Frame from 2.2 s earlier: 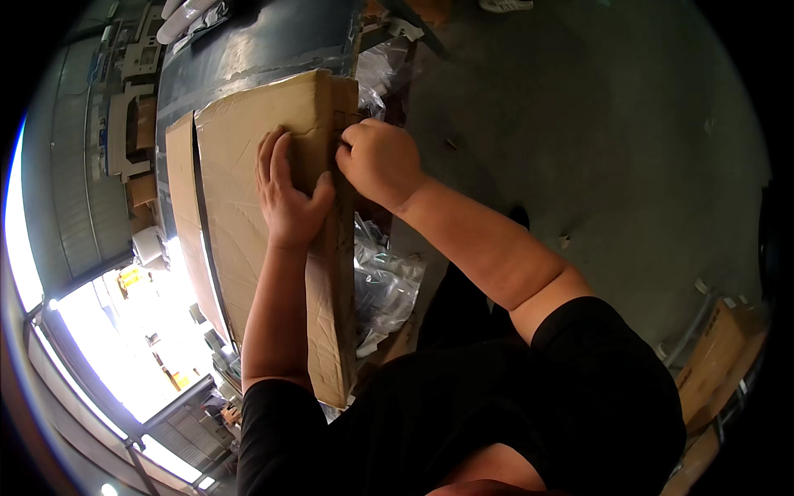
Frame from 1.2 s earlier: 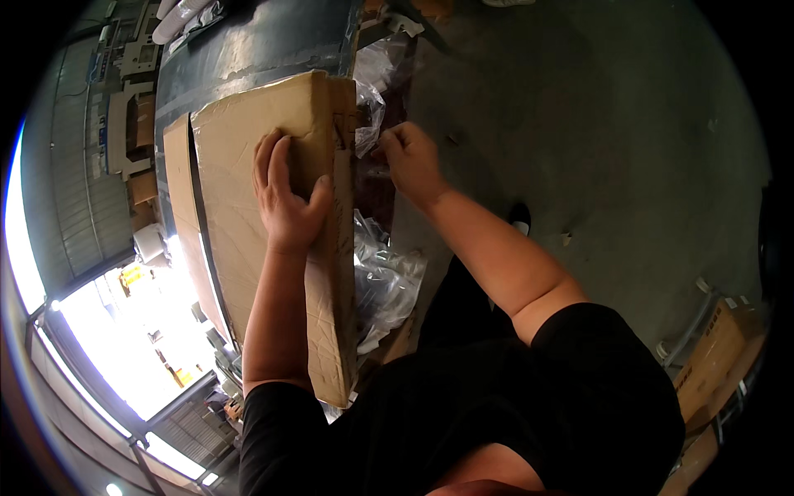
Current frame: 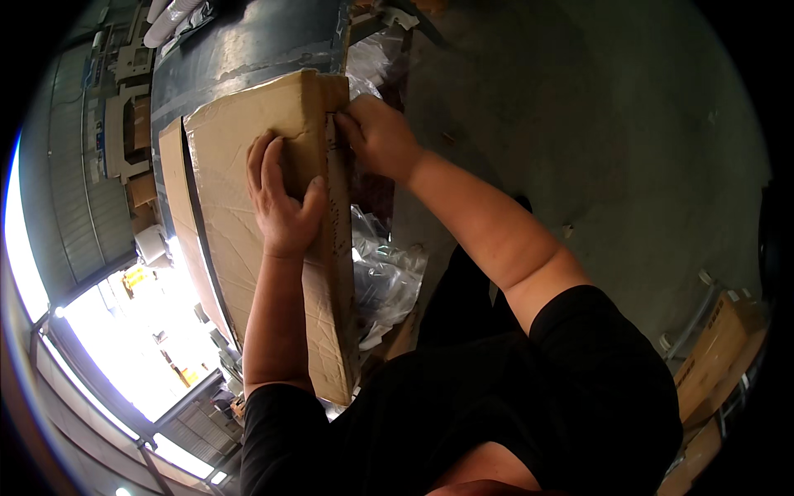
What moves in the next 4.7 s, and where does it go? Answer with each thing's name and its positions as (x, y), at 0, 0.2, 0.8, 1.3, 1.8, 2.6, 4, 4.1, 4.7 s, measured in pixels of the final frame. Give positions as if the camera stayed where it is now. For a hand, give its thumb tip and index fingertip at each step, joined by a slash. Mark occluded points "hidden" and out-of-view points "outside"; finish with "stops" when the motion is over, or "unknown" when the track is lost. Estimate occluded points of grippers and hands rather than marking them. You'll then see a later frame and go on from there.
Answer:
large flat cardboard box: (248, 229) (248, 229) (248, 229) (248, 229) (227, 250) (259, 274) (248, 264) (246, 260) (242, 250)
torn cardboard label scrap: (340, 126) (353, 128) (366, 109) (364, 111) hidden hidden hidden hidden hidden
left hand: (314, 181)/(281, 141) (312, 181)/(280, 141) (309, 180)/(277, 141) (310, 183)/(279, 141) (322, 169)/(279, 135) (330, 351)/(323, 346) (351, 380)/(347, 361) (350, 381)/(348, 361) (238, 369)/(244, 355)
right hand: (341, 117)/(351, 120) (354, 112)/(361, 122) (376, 100)/(395, 115) (348, 157)/(347, 153) (364, 126)/(362, 116) (316, 31)/(345, 1) (252, 57)/(287, 30) (253, 56)/(289, 29) (358, 292)/(384, 271)

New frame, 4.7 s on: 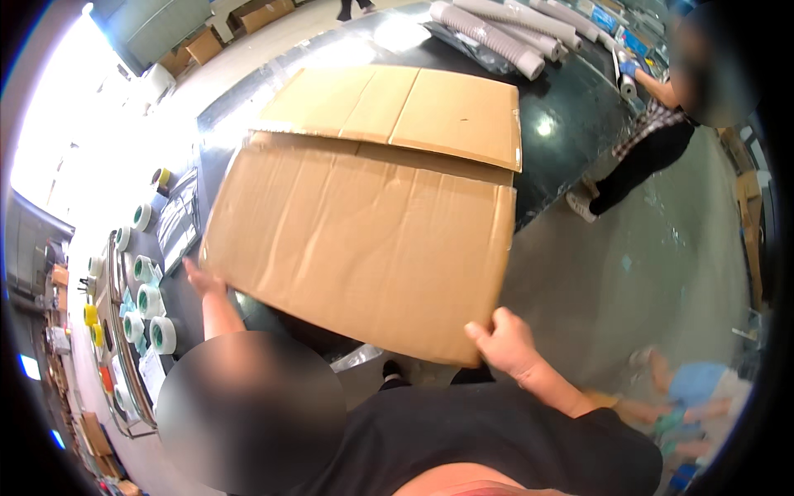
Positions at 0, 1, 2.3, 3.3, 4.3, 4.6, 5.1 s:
large flat cardboard box: (372, 205) (380, 217) (410, 214) (405, 218) stops
black utility knife: (265, 351) (265, 351) (459, 295) (440, 282) (447, 263) (442, 260) (441, 259)
left hand: (186, 260)/(198, 255) (310, 320)/(299, 307) (448, 282)/(458, 242) (453, 282)/(466, 252) (444, 282)/(460, 253) stops
right hand: (473, 325)/(492, 326) (553, 157)/(551, 153) (494, 318)/(501, 296) (482, 298)/(494, 273) (498, 296)/(508, 277) (498, 292)/(504, 271) (492, 292)/(498, 269)

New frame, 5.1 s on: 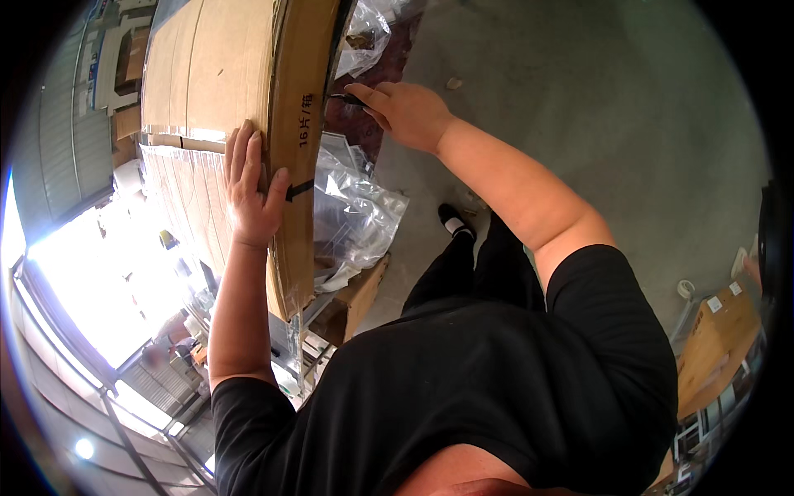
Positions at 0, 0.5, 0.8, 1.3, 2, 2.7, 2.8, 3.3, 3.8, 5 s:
black utility knife: (357, 102) (380, 115) (349, 151) (345, 150) (369, 144) (355, 142) (355, 143) (354, 163) (353, 188) (354, 176)
right hand: (373, 113)/(351, 88) (389, 127)/(371, 101) (368, 159)/(338, 138) (362, 158)/(338, 140) (386, 157)/(364, 132) (347, 143)/(338, 121) (346, 143)/(337, 122) (343, 160)/(335, 150) (341, 189)/(334, 182) (340, 172)/(331, 161)

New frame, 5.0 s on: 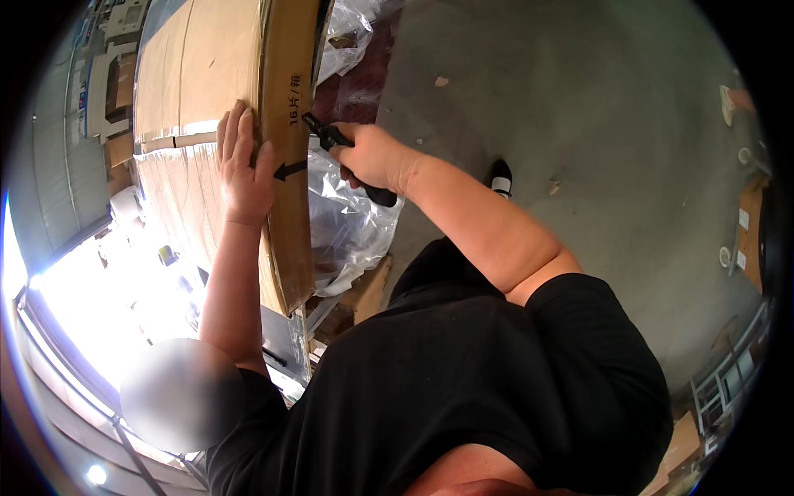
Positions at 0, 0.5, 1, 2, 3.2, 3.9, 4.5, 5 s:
black utility knife: (346, 155) (237, 174) (210, 144) (212, 140) (212, 140) (213, 139) (211, 140) (203, 143)
printed cardboard strip: (294, 100) (294, 100) (294, 100) (294, 100) (296, 100) (300, 99) (318, 82) (340, 136)
right hand: (331, 151)/(322, 143) (280, 204)/(261, 153) (308, 122)/(312, 113) (305, 129)/(311, 130) (300, 125)/(309, 122) (313, 117)/(320, 109) (345, 90)/(353, 88) (372, 139)/(391, 132)

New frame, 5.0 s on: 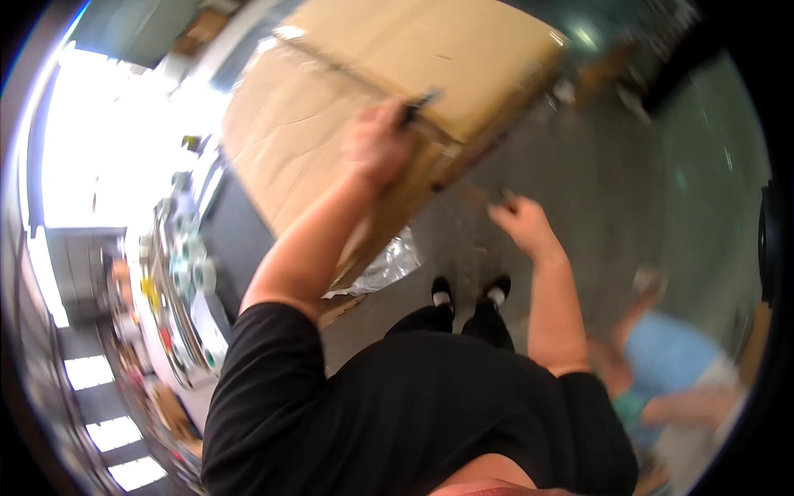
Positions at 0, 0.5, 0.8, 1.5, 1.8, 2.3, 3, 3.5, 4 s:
large flat cardboard box: (378, 112) (365, 93) stops
black utility knife: (412, 110) (256, 238) (256, 263) (275, 267) (275, 267) (275, 267) (275, 267) hidden hidden
red tape dispenser with yellow tape: hidden (184, 150) (184, 150) (184, 150) (184, 150) (188, 144) (159, 135) (389, 252) (576, 237)
left hand: (409, 128)/(405, 105) (282, 222)/(273, 207) (285, 260)/(268, 250) (203, 241)/(199, 230) (176, 183)/(176, 171) (192, 147)/(191, 139) (168, 144)/(164, 139) (360, 310)/(363, 280) (603, 198)/(580, 208)
right hand: (493, 213)/(500, 216) (406, 247)/(397, 236) (330, 226)/(316, 208) (313, 168)/(301, 142) (303, 152)/(296, 120) (283, 167)/(285, 133) (282, 162)/(287, 125) (383, 273)/(430, 207) (570, 250)/(611, 221)

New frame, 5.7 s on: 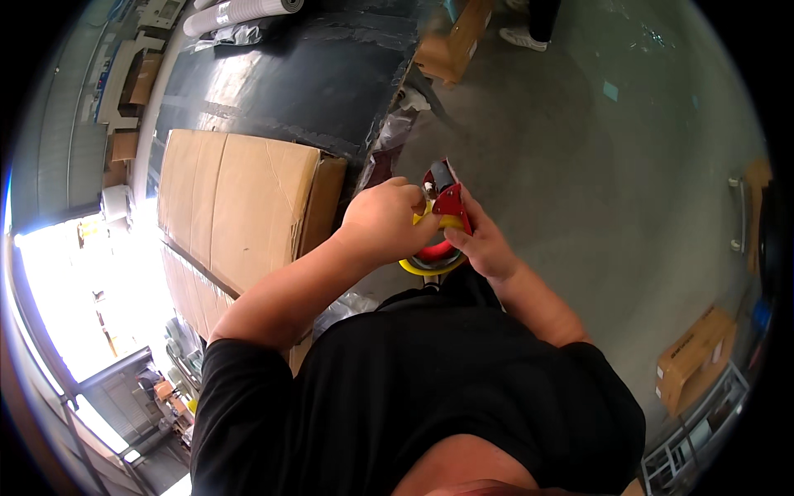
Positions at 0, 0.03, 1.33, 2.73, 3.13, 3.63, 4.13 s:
large flat cardboard box: (236, 236) (236, 236) (236, 236) (254, 237) (258, 233) (259, 209) (271, 153)
red tape dispenser with yellow tape: (437, 226) (436, 225) (378, 238) (339, 324) (357, 365) (413, 301) (446, 287)
left hand: (432, 221)/(416, 211) (429, 221)/(415, 213) (329, 163)/(314, 123) (288, 373)/(267, 368) (322, 359)/(298, 352) (372, 263)/(349, 230) (225, 324)/(228, 314)
right hand: (446, 233)/(450, 181) (445, 233)/(451, 181) (375, 221)/(365, 208) (339, 331)/(340, 309) (360, 363)/(361, 334) (423, 302)/(418, 275) (451, 300)/(450, 274)

